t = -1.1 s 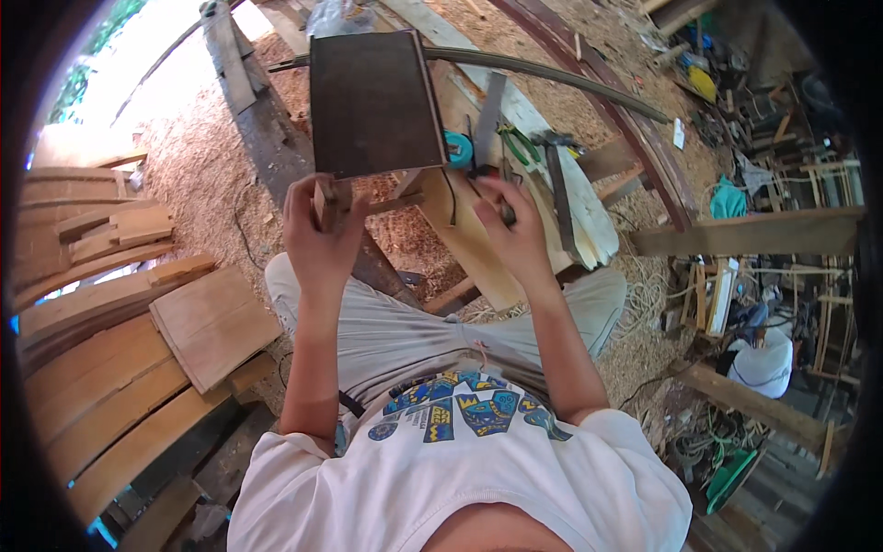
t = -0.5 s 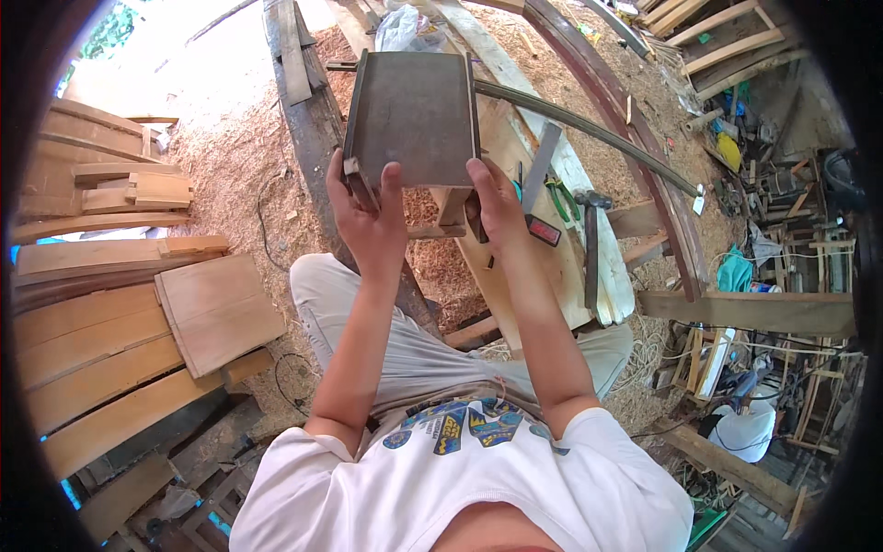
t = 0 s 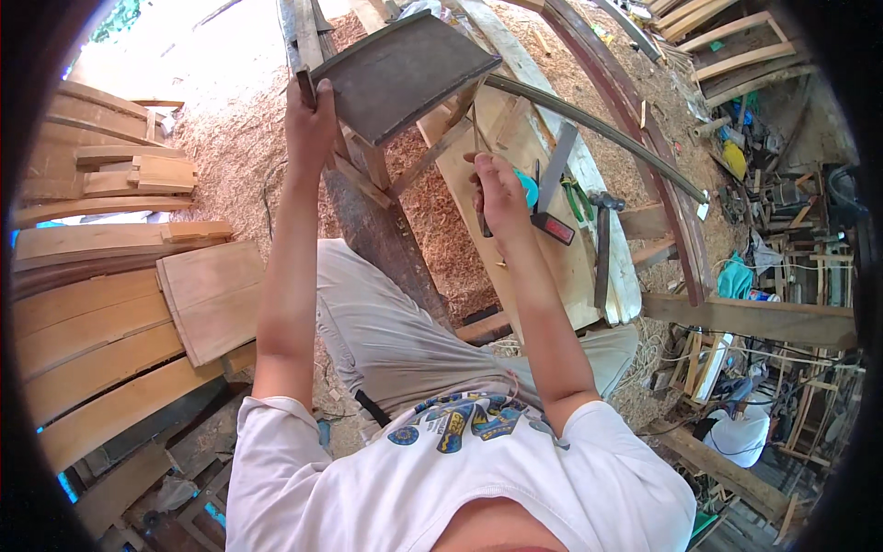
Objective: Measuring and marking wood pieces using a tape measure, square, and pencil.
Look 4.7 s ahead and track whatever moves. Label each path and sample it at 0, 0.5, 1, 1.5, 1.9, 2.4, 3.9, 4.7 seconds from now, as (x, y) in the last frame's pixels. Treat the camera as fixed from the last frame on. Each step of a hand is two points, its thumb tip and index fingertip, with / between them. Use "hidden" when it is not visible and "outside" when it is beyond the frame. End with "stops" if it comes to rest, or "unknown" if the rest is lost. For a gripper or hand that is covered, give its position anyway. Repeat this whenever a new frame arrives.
short dark wood strip: (306, 91) (315, 106) (440, 215) (453, 228) (448, 231) (448, 233) (409, 258) (394, 281)
narrow hand saw with dark handle: (480, 168) (495, 196) (531, 235) (521, 269) (502, 271) (498, 273) (489, 271) (467, 289)
left hand: (326, 78)/(317, 75) (336, 86)/(311, 90) (436, 209)/(424, 192) (464, 229)/(458, 209) (457, 231)/(445, 218) (458, 235)/(443, 223) (445, 248)/(428, 227) (413, 242)/(406, 222)
right hand: (482, 153)/(465, 155) (489, 221)/(487, 212) (529, 271)/(528, 254) (527, 304)/(524, 287) (515, 311)/(513, 296) (514, 306)/(514, 293) (502, 310)/(505, 320) (474, 325)/(474, 327)

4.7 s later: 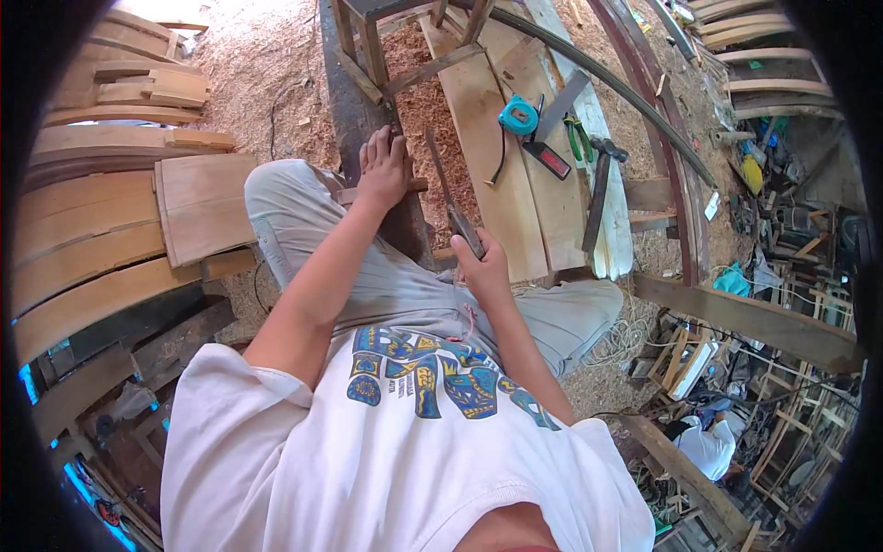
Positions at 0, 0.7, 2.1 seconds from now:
short dark wood strip: (382, 190) (384, 181) (403, 190)
left hand: (408, 156)/(403, 134) (400, 153)/(386, 123) (397, 139)/(369, 121)

